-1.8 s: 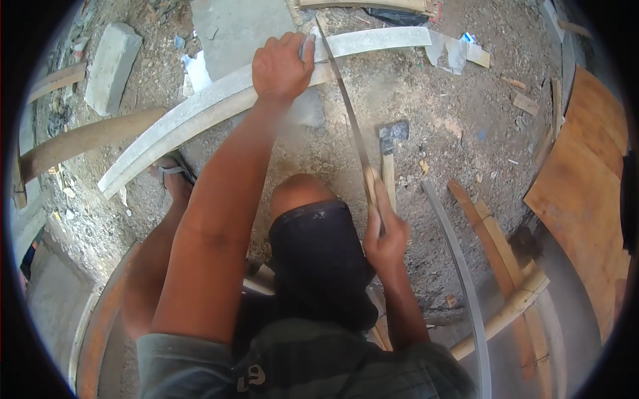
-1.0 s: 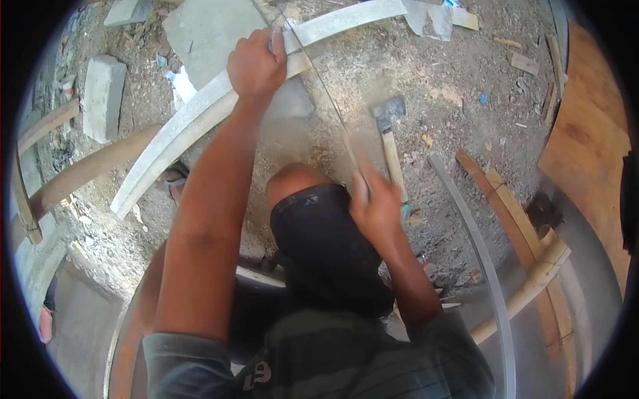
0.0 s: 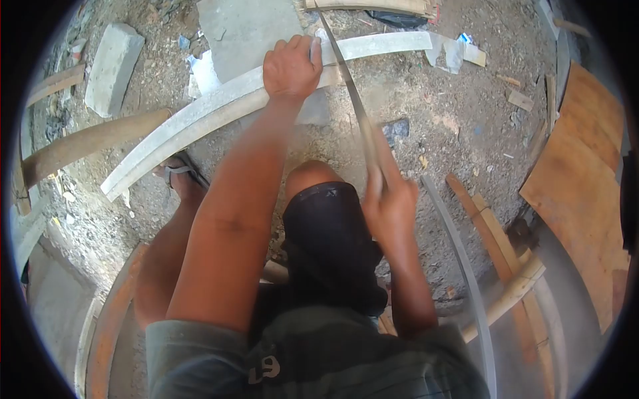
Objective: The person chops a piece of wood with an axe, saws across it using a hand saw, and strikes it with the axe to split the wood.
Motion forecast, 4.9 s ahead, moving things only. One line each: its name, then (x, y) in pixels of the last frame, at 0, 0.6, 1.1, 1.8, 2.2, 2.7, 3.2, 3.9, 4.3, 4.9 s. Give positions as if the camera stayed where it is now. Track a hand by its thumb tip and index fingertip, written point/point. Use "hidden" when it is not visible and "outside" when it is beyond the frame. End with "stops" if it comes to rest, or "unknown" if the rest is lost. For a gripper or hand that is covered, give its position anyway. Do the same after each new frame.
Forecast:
hand saw with wooden handle: (350, 88) (369, 132) (370, 139) (339, 34) (357, 91) (351, 74) (352, 53) (372, 112) (355, 77) (362, 130)
long pale gray wooden beam: (257, 88) (259, 86) (261, 86) (261, 84) (264, 86) (262, 85) (268, 82) (273, 73) (261, 82) (264, 81)
right hand: (375, 165)/(378, 128) (391, 207)/(394, 172) (393, 215)/(394, 183) (355, 83)/(357, 53) (372, 138)/(374, 107) (364, 128)/(365, 99) (366, 113)/(371, 85) (380, 182)/(391, 154) (374, 158)/(376, 133) (384, 193)/(383, 166)

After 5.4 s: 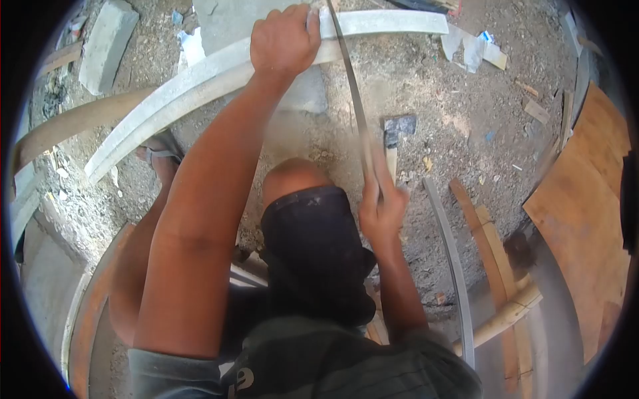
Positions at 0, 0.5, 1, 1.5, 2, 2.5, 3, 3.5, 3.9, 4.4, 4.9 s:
hand saw with wooden handle: (356, 100) (346, 64) (343, 36) (345, 29) (353, 64) (360, 62) (375, 94) (386, 122) (383, 110) (385, 129) (380, 115)
right hand: (373, 172)/(378, 142) (362, 146)/(364, 113) (360, 98)/(354, 67) (358, 86)/(358, 58) (356, 107)/(363, 73) (367, 139)/(374, 102) (373, 180)/(388, 144) (380, 196)/(401, 166) (379, 187)/(394, 152) (377, 202)/(404, 170) (378, 200)/(397, 163)

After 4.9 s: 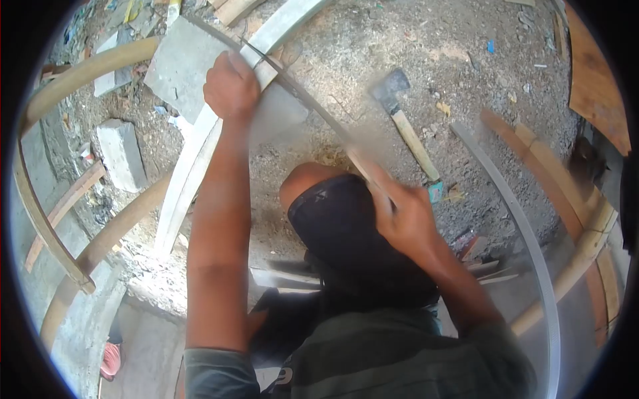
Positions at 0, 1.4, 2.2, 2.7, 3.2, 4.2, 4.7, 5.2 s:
hand saw with wooden handle: (312, 104) (289, 75) (316, 102) (297, 88) (264, 56) (228, 36) (259, 57) (308, 89)
right hand: (363, 178)/(351, 136) (341, 145)/(325, 105) (370, 174)/(353, 135) (349, 168)/(337, 127) (320, 120)/(302, 78) (280, 92)/(261, 55) (312, 114)/(295, 76) (357, 161)/(345, 123)

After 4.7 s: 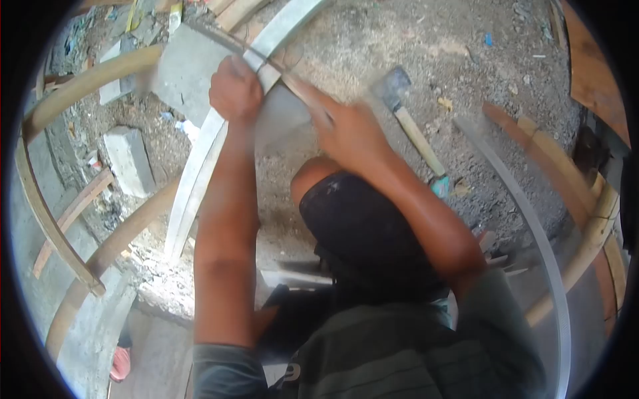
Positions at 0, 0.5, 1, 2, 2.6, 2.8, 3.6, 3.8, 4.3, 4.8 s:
hand saw with wooden handle: (262, 60) (310, 88) (327, 99) (242, 41) (295, 75) (270, 58) (299, 81) (251, 46) (290, 73) (318, 96)
right hand: (316, 112)/(298, 76) (361, 156)/(347, 119) (376, 166)/(367, 132) (285, 88)/(269, 55) (337, 137)/(323, 99) (323, 120)/(307, 87) (345, 138)/(331, 100) (308, 113)/(292, 83) (348, 141)/(332, 105) (360, 157)/(349, 115)

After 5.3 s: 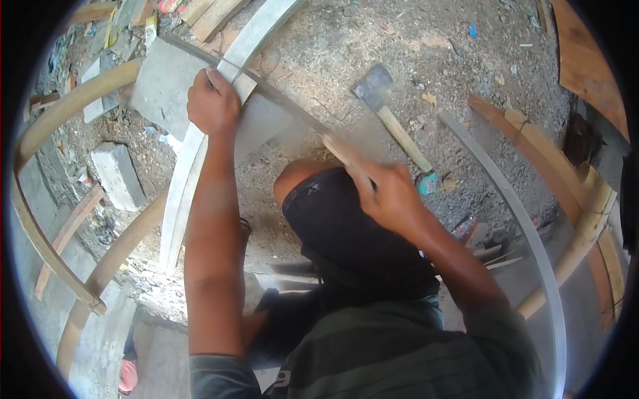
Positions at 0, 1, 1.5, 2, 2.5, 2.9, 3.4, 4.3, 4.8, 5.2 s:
hand saw with wooden handle: (288, 106) (208, 66) (214, 61) (232, 67) (262, 91) (226, 75) (252, 97) (219, 72) (225, 73) (218, 73)
long pale gray wooden beam: (203, 125) (199, 136) (203, 125) (201, 125) (200, 127) (199, 127) (200, 130) (201, 143) (204, 149) (194, 150)
left hand: (213, 68)/(211, 76) (208, 69)/(206, 72) (216, 74)/(215, 77) (213, 69)/(213, 76) (212, 69)/(212, 75) (214, 69)/(213, 71) (211, 72)/(211, 77) (214, 81)/(214, 89) (230, 93)/(218, 92) (232, 94)/(205, 90)
right hand: (337, 162)/(324, 126) (257, 99)/(241, 75) (283, 111)/(259, 80) (290, 119)/(268, 87) (330, 161)/(308, 132) (292, 128)/(266, 91) (319, 160)/(298, 124) (260, 104)/(244, 77) (279, 115)/(263, 92) (267, 108)/(248, 84)

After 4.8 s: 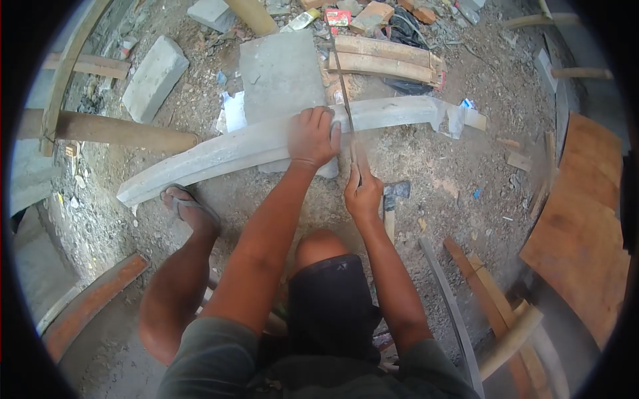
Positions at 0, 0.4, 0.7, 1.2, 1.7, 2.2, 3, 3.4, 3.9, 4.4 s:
hand saw with wooden handle: (347, 110) (346, 105) (347, 105) (355, 146) (356, 151) (360, 173) (358, 144) (353, 121) stops
long pale gray wooden beam: (280, 138) (268, 130) (271, 130) (269, 138) (271, 139) (275, 142) (281, 141) (278, 143) (278, 139) (279, 138)
left hand: (337, 123)/(331, 115) (334, 125)/(318, 104) (330, 106)/(323, 103) (334, 119)/(322, 110) (336, 150)/(322, 108) (337, 158)/(325, 117) (339, 159)/(325, 124) (338, 163)/(326, 130) (336, 142)/(323, 112) (335, 144)/(324, 114)
right hand: (352, 166)/(358, 144) (350, 155)/(356, 131) (359, 158)/(362, 131) (365, 207)/(369, 181) (364, 210)/(369, 185) (369, 240)/(372, 215) (361, 198)/(367, 172) (358, 170)/(361, 145) (357, 167)/(360, 141) (358, 173)/(363, 146)

